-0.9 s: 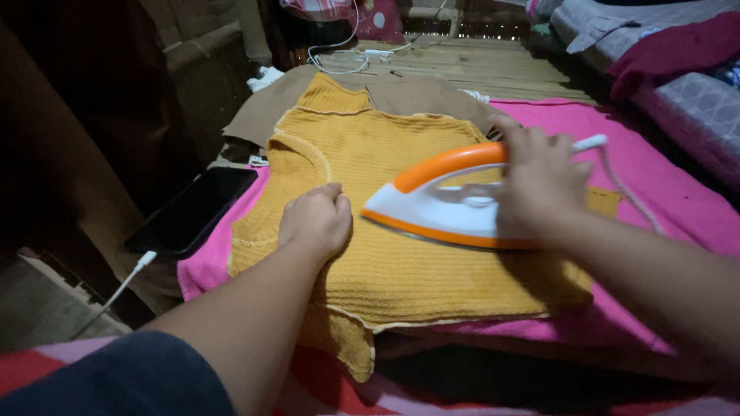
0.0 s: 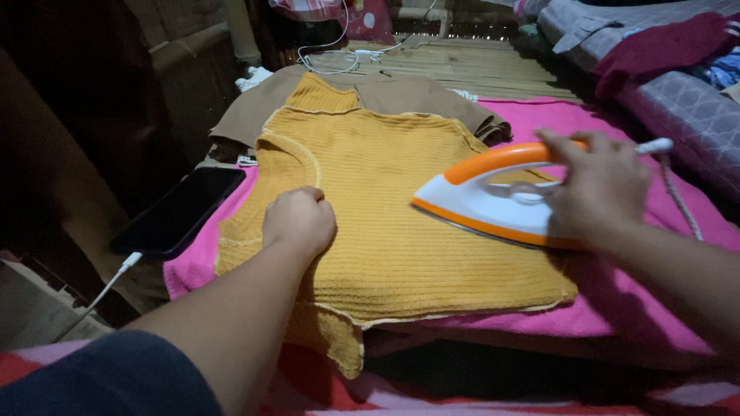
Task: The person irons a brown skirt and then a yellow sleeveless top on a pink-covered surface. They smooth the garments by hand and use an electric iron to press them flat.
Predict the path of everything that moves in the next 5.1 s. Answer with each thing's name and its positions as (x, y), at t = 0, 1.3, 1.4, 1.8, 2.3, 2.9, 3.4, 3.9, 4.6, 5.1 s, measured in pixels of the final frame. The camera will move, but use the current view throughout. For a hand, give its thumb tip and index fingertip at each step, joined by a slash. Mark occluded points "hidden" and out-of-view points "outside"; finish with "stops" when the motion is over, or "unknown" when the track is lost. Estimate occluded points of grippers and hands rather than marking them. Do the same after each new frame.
orange and white electric iron: (520, 199) (482, 198) (453, 194) (444, 193) (492, 200) (509, 197) (444, 174) (425, 172) (439, 169) (426, 169)
left hand: (320, 203)/(321, 200) (326, 197)/(320, 182) (324, 195)/(320, 183) (320, 202)/(323, 199) (321, 194)/(318, 187) (500, 161)/(484, 136) (451, 147)/(436, 129) (447, 139)/(420, 129) (461, 136)/(433, 125) (444, 131)/(411, 123)
right hand: (550, 194)/(542, 135) (509, 189)/(501, 139) (474, 187)/(470, 136) (490, 184)/(488, 128) (550, 187)/(538, 139) (444, 272)/(439, 249) (490, 243)/(490, 235) (499, 239)/(528, 210) stops

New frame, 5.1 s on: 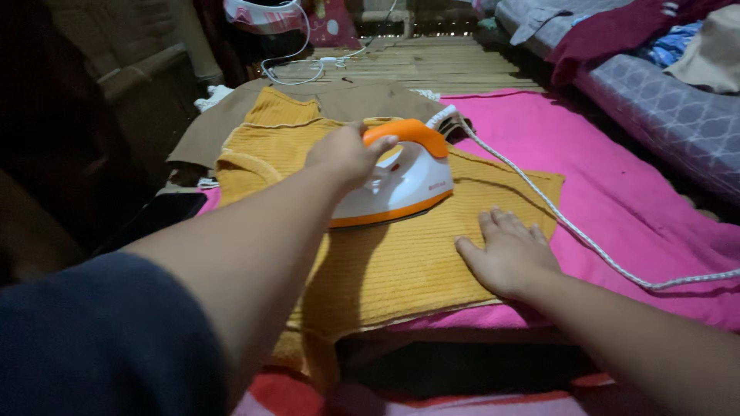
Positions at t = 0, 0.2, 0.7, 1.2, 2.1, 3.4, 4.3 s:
orange and white electric iron: (384, 178) (398, 174) (357, 192) (379, 184) (330, 211) (308, 220) (400, 179)
left hand: (395, 140)/(366, 133) (410, 138)/(381, 130) (362, 162)/(341, 158) (385, 151)/(362, 148) (340, 171)/(310, 176) (319, 181)/(292, 191) (419, 150)/(387, 138)

